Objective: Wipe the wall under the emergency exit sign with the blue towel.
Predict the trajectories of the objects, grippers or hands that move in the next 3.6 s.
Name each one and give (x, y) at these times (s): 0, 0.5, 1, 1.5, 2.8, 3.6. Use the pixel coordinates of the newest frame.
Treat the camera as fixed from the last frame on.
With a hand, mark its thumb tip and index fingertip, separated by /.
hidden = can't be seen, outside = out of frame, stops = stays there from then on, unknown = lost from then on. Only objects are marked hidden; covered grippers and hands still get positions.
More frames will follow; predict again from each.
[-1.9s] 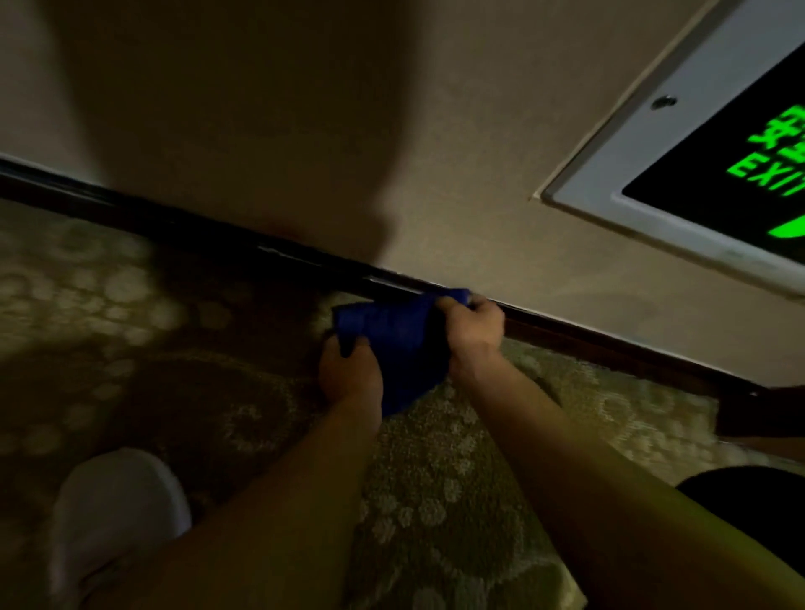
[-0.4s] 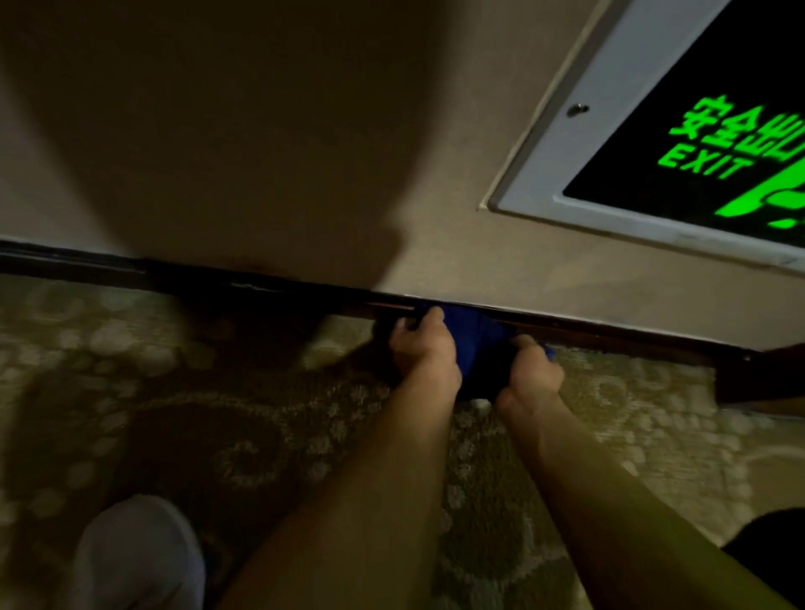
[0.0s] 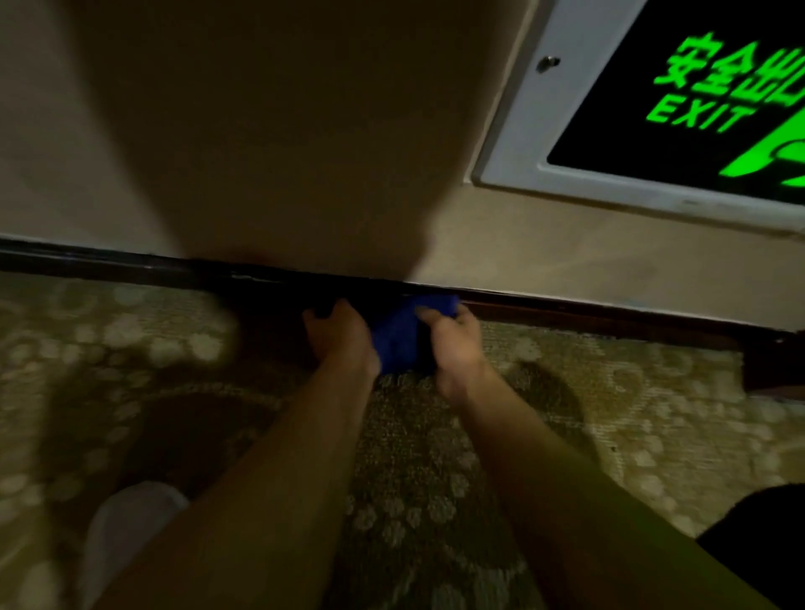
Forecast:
blue towel: (400, 333) (300, 350) (293, 353) (300, 349) (265, 321) (274, 327)
left hand: (348, 303)/(321, 303) (244, 327)/(251, 323) (241, 338)/(236, 337) (253, 338)/(248, 347) (211, 303)/(214, 302) (224, 296)/(240, 301)
right hand: (418, 314)/(423, 301) (353, 304)/(364, 303) (320, 326)/(330, 330) (322, 340)/(338, 323) (294, 307)/(293, 295) (320, 300)/(330, 300)

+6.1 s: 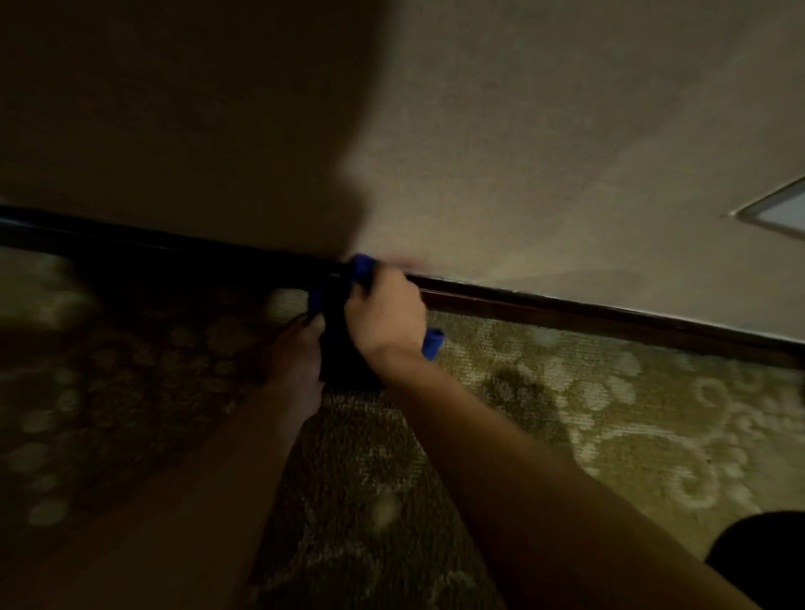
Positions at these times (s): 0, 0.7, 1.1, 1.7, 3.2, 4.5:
blue towel: (345, 325) (356, 330) (320, 313) (339, 329) (318, 330) (363, 318)
left hand: (325, 313)/(339, 304) (329, 307)/(341, 304) (306, 323)/(321, 315) (324, 331)/(328, 316) (242, 287)/(230, 287) (283, 271)/(263, 270)
right hand: (359, 284)/(365, 284) (374, 282)/(375, 294) (347, 271)/(348, 277) (362, 275)/(366, 283) (355, 307)/(359, 311) (390, 315)/(391, 309)

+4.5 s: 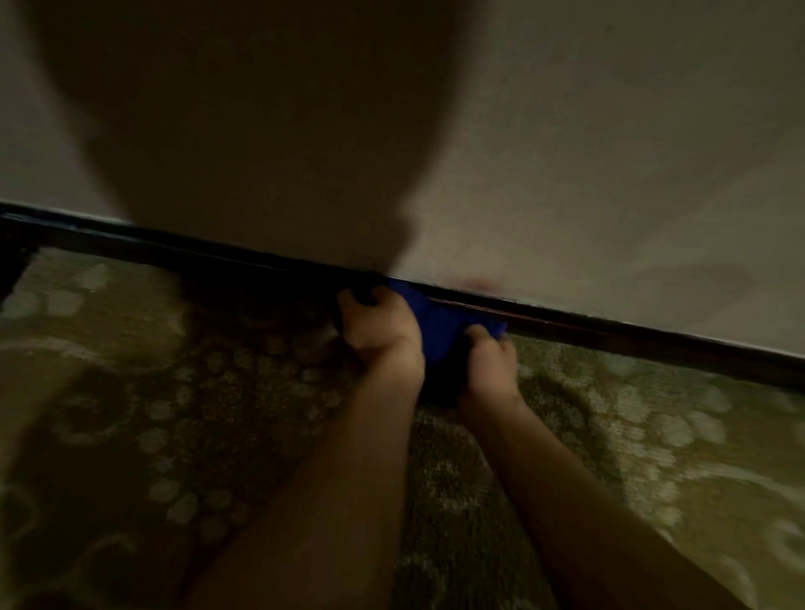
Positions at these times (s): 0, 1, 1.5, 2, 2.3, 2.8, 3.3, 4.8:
blue towel: (438, 336) (310, 332) (322, 332) (299, 320) (255, 310) (290, 316) (322, 304) (150, 300)
left hand: (369, 289)/(349, 288) (259, 283)/(248, 275) (265, 299)/(260, 295) (235, 287)/(240, 287) (183, 249)/(174, 252) (217, 275)/(209, 272) (259, 266)/(255, 259) (126, 298)/(139, 296)
right hand: (464, 334)/(463, 328) (347, 310)/(355, 300) (347, 313)/(356, 307) (333, 308)/(340, 305) (263, 289)/(273, 292) (303, 315)/(318, 319) (314, 325)/(325, 328) (160, 244)/(156, 259)

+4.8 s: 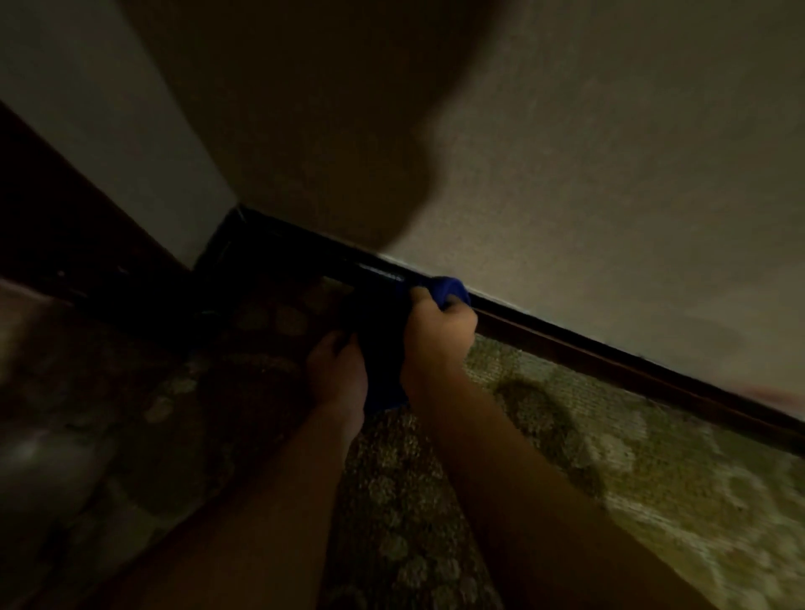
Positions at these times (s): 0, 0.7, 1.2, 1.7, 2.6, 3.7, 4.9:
blue towel: (387, 337) (431, 341) (434, 350) (433, 343) (399, 312) (415, 324) (275, 300)
left hand: (354, 328)/(357, 324) (368, 264)/(351, 260) (372, 276)/(361, 267) (353, 278)/(344, 275) (358, 263)/(350, 260) (349, 259)/(350, 262) (271, 337)/(262, 332)
right hand: (419, 286)/(421, 304) (458, 341)/(454, 351) (467, 347)/(460, 349) (462, 346)/(450, 345) (385, 338)/(381, 322) (442, 315)/(439, 310) (267, 252)/(275, 251)

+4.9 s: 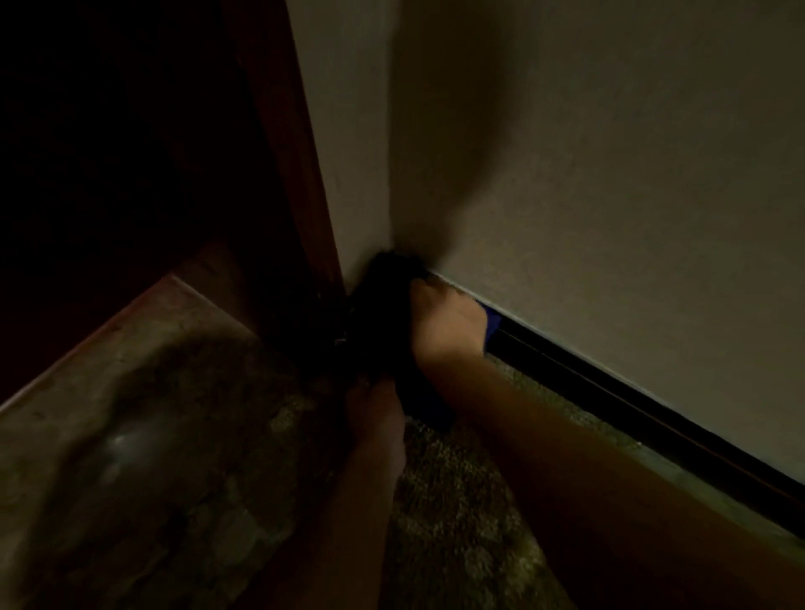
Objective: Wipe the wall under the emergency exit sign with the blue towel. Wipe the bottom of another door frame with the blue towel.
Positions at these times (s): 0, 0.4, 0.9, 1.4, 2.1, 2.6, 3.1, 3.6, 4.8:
blue towel: (400, 342) (483, 374) (632, 434) (435, 400) (387, 345) (388, 343) (379, 366) (376, 404) (372, 382)
left hand: (386, 375)/(374, 369) (423, 305)/(417, 308) (560, 350)/(537, 343) (374, 378)/(343, 340) (355, 380)/(341, 365) (360, 370)/(348, 371) (347, 388)/(327, 391) (334, 413)/(327, 413) (332, 404)/(327, 394)
right hand: (412, 299)/(414, 298) (525, 396)/(518, 392) (669, 432)/(661, 431) (483, 354)/(472, 342) (385, 274)/(389, 284) (384, 279)/(385, 277) (374, 310)/(368, 307) (399, 336)/(396, 332) (385, 314)/(390, 310)

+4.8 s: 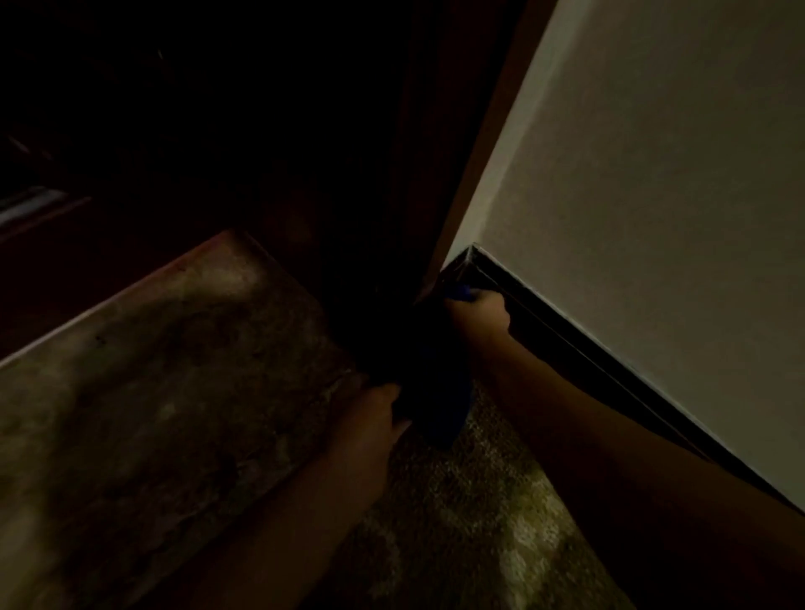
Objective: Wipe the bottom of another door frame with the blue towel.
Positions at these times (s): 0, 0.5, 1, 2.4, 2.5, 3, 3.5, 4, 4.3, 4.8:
blue towel: (428, 369) (406, 416) (402, 381) (407, 356) (403, 362) (395, 364) (386, 347) (398, 311) (390, 355) (428, 345)
left hand: (391, 384)/(380, 372) (352, 415)/(342, 422) (370, 362)/(369, 381) (356, 323)/(336, 323) (359, 334)/(348, 335) (364, 344)/(345, 323) (351, 345)/(339, 323) (354, 304)/(341, 284) (349, 317)/(339, 298) (404, 351)/(373, 332)
right hand: (451, 304)/(453, 301) (441, 347)/(438, 342) (421, 346)/(422, 345) (417, 323)/(423, 307) (416, 335)/(419, 320) (412, 344)/(426, 329) (405, 333)/(397, 330) (437, 292)/(427, 303) (425, 329)/(423, 325) (453, 309)/(443, 301)

